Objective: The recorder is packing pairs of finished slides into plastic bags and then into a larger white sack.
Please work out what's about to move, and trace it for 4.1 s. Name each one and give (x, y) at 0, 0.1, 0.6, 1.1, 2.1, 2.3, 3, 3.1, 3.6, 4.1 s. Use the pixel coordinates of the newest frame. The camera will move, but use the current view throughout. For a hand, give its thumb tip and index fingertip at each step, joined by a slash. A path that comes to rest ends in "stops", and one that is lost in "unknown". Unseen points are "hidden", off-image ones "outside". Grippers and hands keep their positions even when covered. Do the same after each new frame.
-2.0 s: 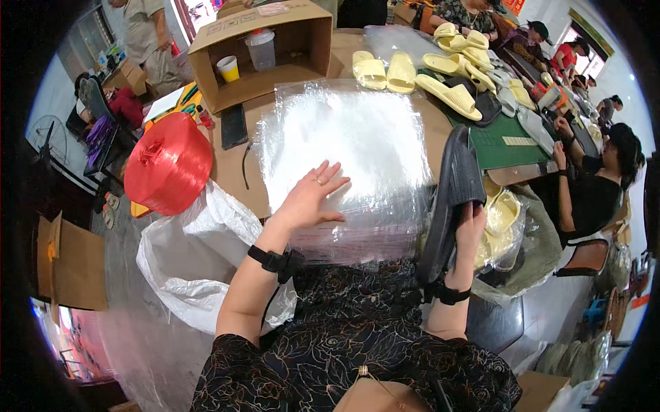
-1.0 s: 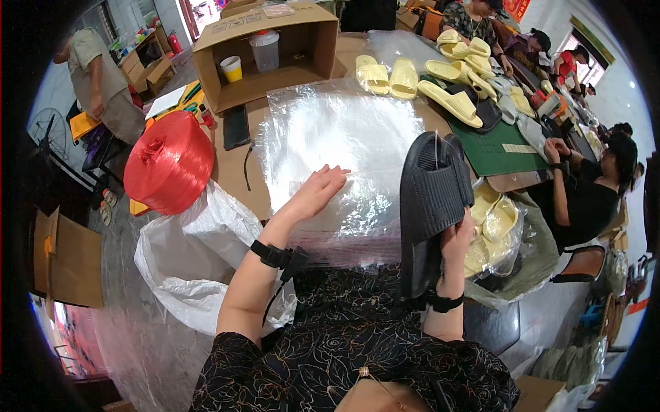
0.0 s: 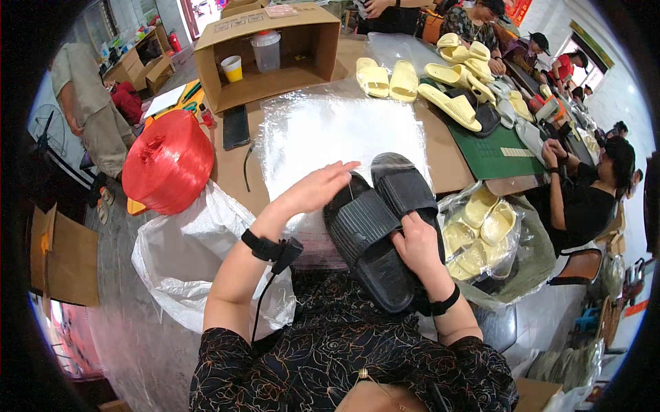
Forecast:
pair of black slides: (386, 229) (387, 228) (369, 213) (373, 205) (352, 151) (350, 155) (353, 163) stops
clear plastic bag: (340, 139) (343, 140) (349, 141) (351, 149) (353, 164) (350, 165) (354, 169) (350, 171) stops
left hand: (347, 177)/(355, 165) (355, 187)/(364, 168) (348, 195)/(355, 175) (345, 192)/(353, 187) (316, 228)/(327, 226) (320, 231)/(320, 223) (282, 215)/(290, 195) (280, 218)/(288, 199) (260, 218)/(269, 205) (283, 211)/(286, 211)
right hand: (394, 231)/(403, 227) (391, 228)/(400, 225) (375, 205)/(384, 204) (381, 204)/(390, 205) (355, 141)/(364, 142) (350, 149)/(367, 139) (435, 212)/(423, 214) (417, 214)/(410, 214) (414, 228)/(410, 220) (411, 223)/(406, 220)

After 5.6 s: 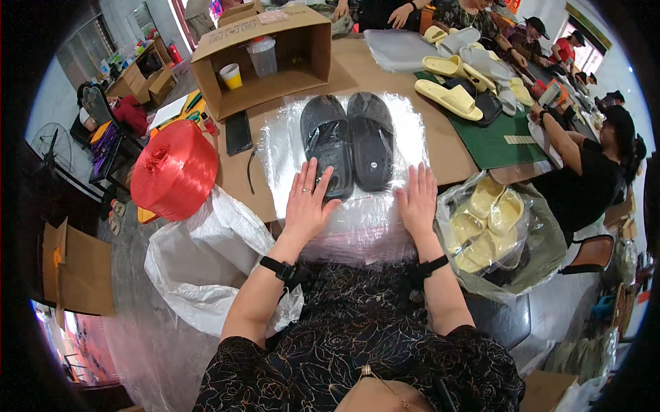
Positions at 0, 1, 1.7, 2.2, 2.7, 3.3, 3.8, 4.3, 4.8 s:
pair of black slides: (349, 142) (324, 142) (307, 152) (194, 218) (215, 285) hidden hidden hidden hidden
clear plastic bag: (351, 160) (322, 148) (307, 159) (199, 225) (218, 289) hidden hidden hidden hidden
large white woven sack: (206, 267) (206, 267) (206, 267) (206, 267) (206, 267) (220, 271) (209, 267) (203, 255) (221, 262)
right hand: (396, 190)/(413, 166) (356, 187)/(359, 174) (363, 184)/(364, 178) (362, 182)/(364, 177) (361, 183)/(362, 178) (360, 184)/(361, 178) (362, 184)/(364, 177) (360, 185)/(363, 178) (353, 188)/(356, 179)

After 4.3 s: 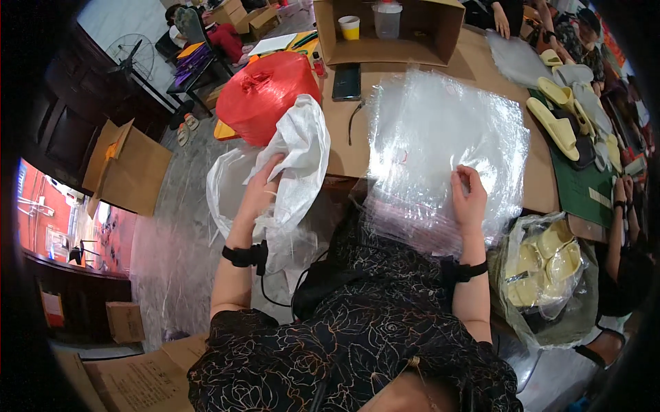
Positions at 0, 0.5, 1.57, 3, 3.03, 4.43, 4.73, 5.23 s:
large white woven sack: (276, 185) (302, 198) (310, 182) stops
pair of yellow slides: (554, 128) (554, 128) (554, 128) (548, 124) (549, 125) (450, 131) (438, 126) (435, 129)
left hand: (288, 175)/(289, 160) (307, 238)/(302, 224) (429, 125)/(436, 99) (434, 183)/(437, 154) (434, 183)/(438, 154) (446, 185)/(450, 158) (439, 185)/(444, 158) (433, 183)/(433, 159)
right hand: (456, 175)/(460, 170) (450, 175)/(454, 168) (448, 178)/(454, 171) (559, 136)/(567, 138) (557, 133)/(565, 134) (481, 94)/(493, 90) (427, 130)/(445, 132) (435, 124)/(443, 127)

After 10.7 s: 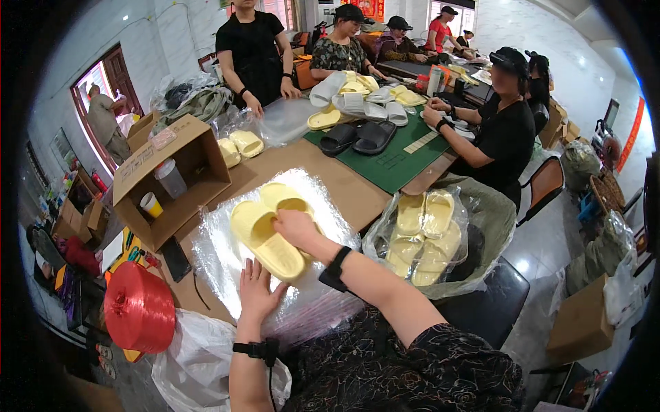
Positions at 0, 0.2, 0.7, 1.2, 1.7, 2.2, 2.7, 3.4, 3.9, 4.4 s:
pair of yellow slides: (272, 229) (302, 237) (355, 248) (358, 244) (357, 246) (313, 301) (295, 270) (248, 246) (262, 240) (259, 239)
clear plastic bag: (280, 252) (280, 252) (280, 252) (269, 246) (265, 236) (264, 233) (266, 247) (262, 251) (272, 249) (268, 248)
left hand: (285, 284)/(268, 262) (285, 281)/(263, 258) (296, 302)/(280, 267) (274, 272)/(273, 260) (288, 282)/(277, 262) (260, 263)/(263, 254) (301, 285)/(305, 266) (252, 300)/(247, 283) (269, 231)/(253, 241) (258, 227)/(254, 231)
right hand: (274, 222)/(280, 223) (310, 234)/(316, 235) (367, 247)/(365, 247) (374, 246)/(371, 238) (373, 247)/(376, 245) (343, 293)/(344, 287) (306, 273)/(309, 269) (282, 306)/(277, 293) (307, 230)/(307, 229) (302, 233)/(303, 230)

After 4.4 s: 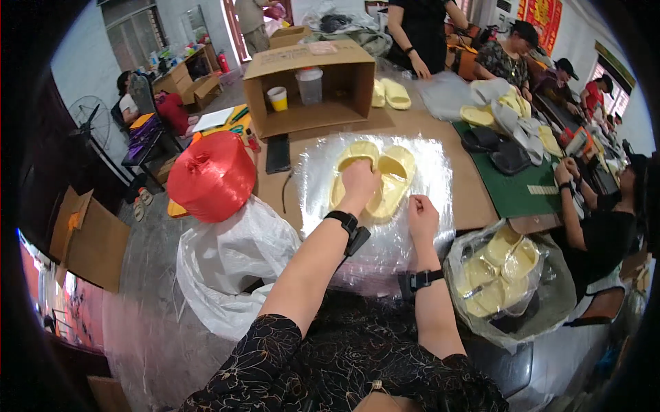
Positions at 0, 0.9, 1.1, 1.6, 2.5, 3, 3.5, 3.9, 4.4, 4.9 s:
large white woven sack: (235, 268) (235, 268) (235, 268) (237, 279) (246, 261) (248, 266) (235, 263) (247, 259) (255, 238) (255, 238)
pair of yellow slides: (371, 181) (211, 255) (242, 269) (246, 293) (252, 287) (251, 282) hidden hidden hidden hidden
clear plastic bag: (371, 194) (216, 259) (245, 271) (246, 293) (252, 287) (251, 282) hidden hidden hidden hidden
left hand: (377, 171)/(370, 172) (211, 270)/(212, 266) (243, 288)/(241, 289) (241, 316)/(234, 312) (276, 300)/(269, 288) (263, 303)/(257, 289) (243, 281)/(244, 279) (243, 296)/(245, 288) (336, 230)/(344, 194) (364, 217)/(368, 195)

